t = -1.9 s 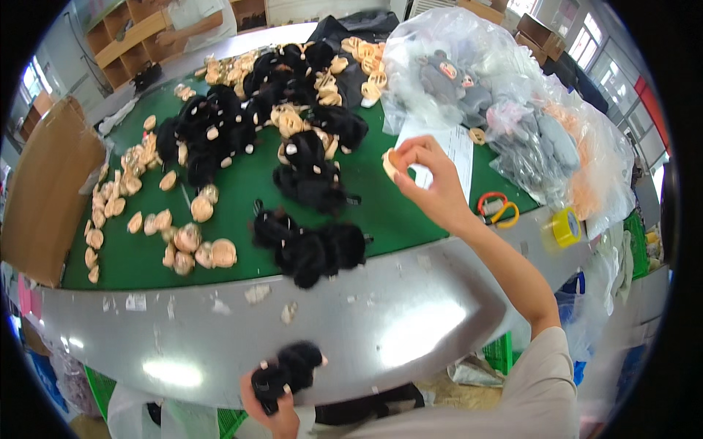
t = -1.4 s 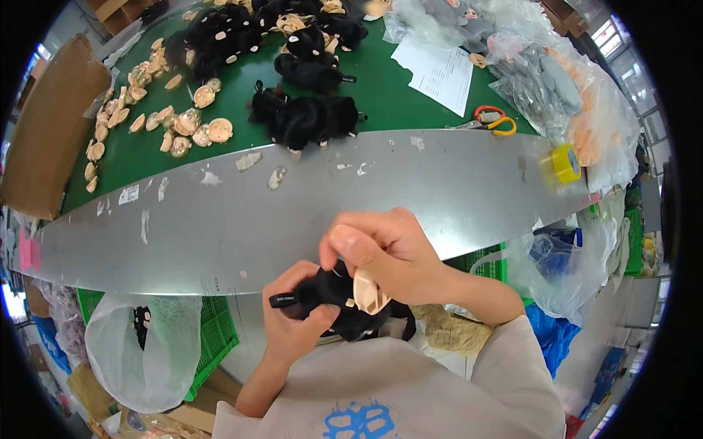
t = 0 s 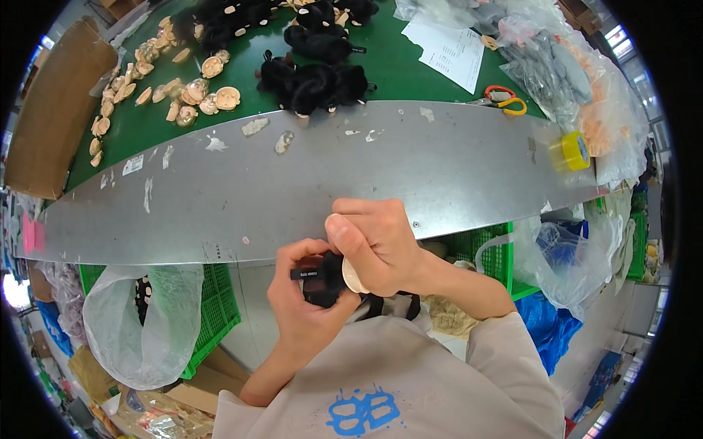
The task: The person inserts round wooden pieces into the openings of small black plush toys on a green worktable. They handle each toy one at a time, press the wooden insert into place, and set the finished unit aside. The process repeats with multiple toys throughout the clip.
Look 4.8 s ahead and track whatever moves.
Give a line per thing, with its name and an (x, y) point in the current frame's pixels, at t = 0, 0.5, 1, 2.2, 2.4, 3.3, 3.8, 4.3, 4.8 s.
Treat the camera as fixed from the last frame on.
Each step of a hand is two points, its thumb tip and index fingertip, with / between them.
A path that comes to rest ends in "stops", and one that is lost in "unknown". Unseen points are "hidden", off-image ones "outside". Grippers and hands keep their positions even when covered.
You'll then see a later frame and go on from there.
black plush toy: (327, 281) (322, 241) (319, 230) (336, 222) (362, 237) (341, 246) (329, 240) (331, 237) (321, 230)
round slotted beige insert: (356, 274) (342, 243) (339, 230) (355, 217) (380, 217) (354, 224) (349, 235) (345, 236) hidden
left hand: (350, 280)/(323, 248) (309, 242)/(304, 253) (315, 240)/(304, 252) (348, 223)/(338, 235) (387, 251)/(372, 257) (331, 243)/(326, 240) (322, 243)/(313, 247) (320, 244)/(315, 248) (327, 236)/(315, 244)
right hand: (331, 226)/(349, 248) (325, 253)/(345, 231) (328, 238)/(336, 214) (372, 178)/(362, 192) (383, 157)/(374, 171) (345, 236)/(347, 215) (328, 255)/(351, 212) (326, 242)/(359, 237) (334, 206)/(326, 210)

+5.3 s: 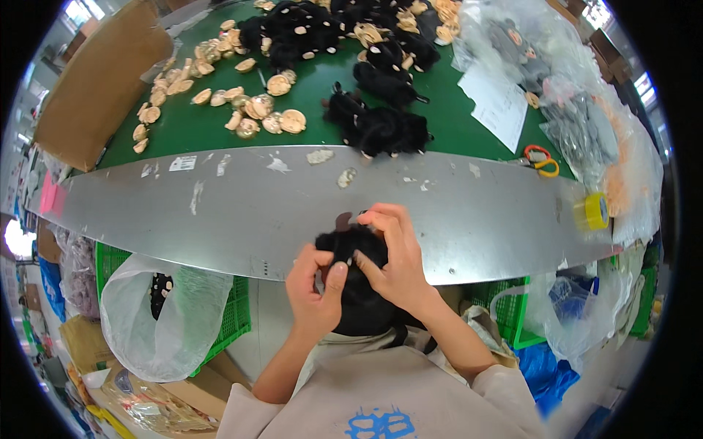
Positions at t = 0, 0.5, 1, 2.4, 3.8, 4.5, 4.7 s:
black plush toy: (354, 255) (222, 210) (227, 215) (237, 224) stops
round gold and beige face piece: (292, 121) (293, 122) hidden (406, 292) (418, 294) (415, 287) (408, 293)
black plush toy: (346, 111) (346, 111) (350, 116) (365, 290) (355, 291) (365, 308) (361, 308)
left hand: (342, 262)/(332, 268) (279, 243)/(256, 218) (282, 253)/(269, 232) (365, 291)/(364, 253) (334, 273)/(337, 262) (345, 310)/(350, 285) (343, 292)/(354, 272)
right hand: (355, 248)/(367, 217) (291, 118)/(303, 104) (356, 97)/(363, 89) (381, 297)/(389, 282) (412, 285)/(402, 271) (391, 282)/(388, 284) (381, 286)/(380, 289)

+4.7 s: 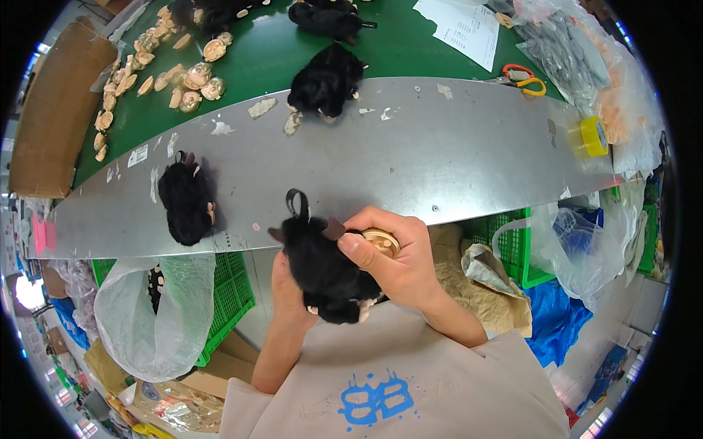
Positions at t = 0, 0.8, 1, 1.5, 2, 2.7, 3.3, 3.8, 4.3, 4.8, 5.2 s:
round gold and beige face piece: (379, 244) (369, 247) (366, 250) (362, 234) (362, 261) (350, 251) (357, 259) (387, 243) (392, 252) (388, 245) (383, 253)
black plush toy: (327, 269) (316, 279) (315, 282) (309, 269) (306, 273) (312, 263) (327, 263) (348, 268) (350, 276) (354, 270) (344, 262)
left hand: (302, 253)/(315, 227) (306, 298)/(308, 242) (318, 296)/(307, 252) (317, 270)/(299, 236) (319, 272)/(305, 253) (322, 264)/(309, 251) (320, 254)/(327, 237) (345, 273)/(343, 233) (334, 289)/(346, 238) (343, 298)/(347, 243) (358, 284)/(351, 256)
right hand: (341, 240)/(344, 243) (331, 246)/(338, 237) (329, 248)/(334, 239) (341, 237)/(347, 213) (347, 260)/(334, 241) (328, 243)/(340, 218) (329, 273)/(339, 222) (356, 255)/(361, 220) (381, 255)/(367, 228) (373, 251)/(365, 223) (387, 249)/(367, 223)

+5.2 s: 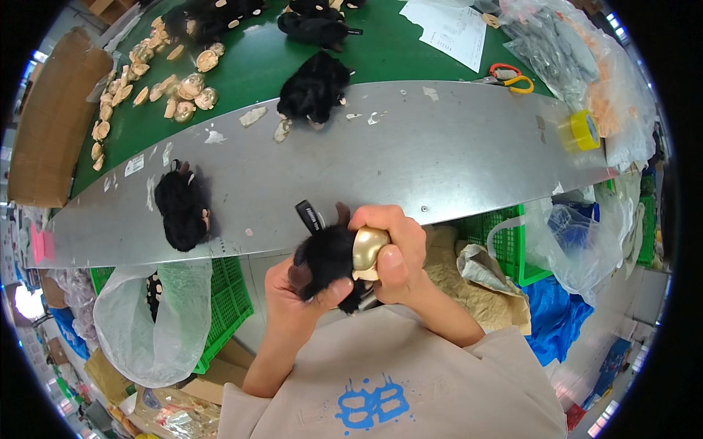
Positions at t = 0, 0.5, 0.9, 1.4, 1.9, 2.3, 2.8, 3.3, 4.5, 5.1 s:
black plush toy: (333, 263) (325, 265) (329, 264) (336, 266) (332, 264) (330, 252) (335, 268) (323, 273) (354, 297) (353, 211)
left hand: (348, 285)/(340, 258) (330, 261)/(322, 241) (329, 251)/(317, 249) (344, 266)/(327, 247) (332, 269)/(334, 244) (330, 258)/(327, 232) (316, 267)/(319, 255) (309, 270)/(305, 270) (357, 316)/(325, 281) (357, 214)/(331, 198)
right hand: (374, 248)/(354, 225) (346, 262)/(347, 223) (345, 246)/(336, 218) (366, 264)/(353, 212) (370, 276)/(333, 232) (358, 277)/(342, 223) (345, 291)/(355, 271) (336, 288)/(324, 249) (341, 311)/(368, 297) (334, 198)/(366, 202)

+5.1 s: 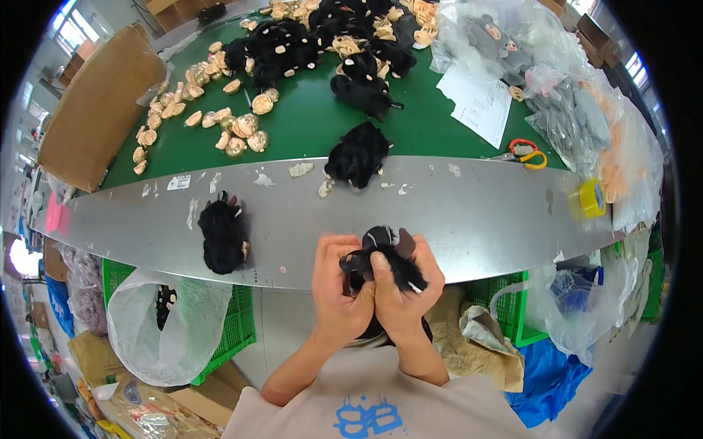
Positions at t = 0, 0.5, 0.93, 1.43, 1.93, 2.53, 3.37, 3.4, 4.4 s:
black plush toy: (380, 267) (355, 271) (348, 296) (346, 286) (322, 265) (340, 299) (350, 303) (353, 302) (360, 306)
left hand: (382, 269)/(363, 254) (357, 262)/(339, 261) (356, 313)/(320, 295) (363, 294)/(322, 253) (297, 241)/(282, 229) (341, 287)/(312, 250) (326, 296)/(336, 265) (328, 298)/(338, 265) (360, 323)/(348, 280)
right hand: (368, 254)/(391, 261) (352, 301)/(370, 262) (372, 315)/(369, 297) (371, 300)/(369, 275) (323, 328)/(330, 309) (346, 314)/(339, 267) (337, 318)/(352, 271) (339, 319)/(354, 271) (375, 317)/(358, 268)

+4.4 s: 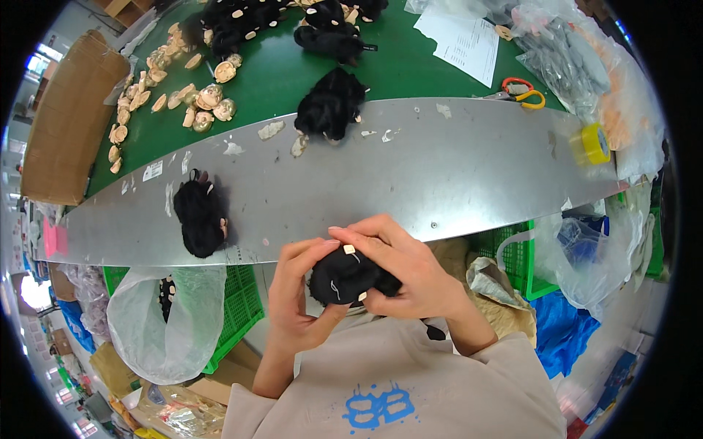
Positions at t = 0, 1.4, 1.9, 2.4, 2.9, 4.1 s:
black plush toy: (349, 277) (312, 226) (352, 297) (357, 321) (332, 295) (338, 246)
round slotted beige insert: hidden (370, 114) (329, 275) (353, 310) (337, 301) (355, 243)
left hand: (353, 295)/(331, 248) (301, 240)/(292, 219) (336, 278)/(329, 269) (347, 305)/(344, 279) (361, 283)/(336, 265) (339, 265)/(324, 255)
right hand: (369, 287)/(339, 233) (367, 109)/(349, 79) (333, 285)/(308, 248) (315, 261)/(309, 258) (305, 248)/(313, 239) (368, 192)/(363, 222)

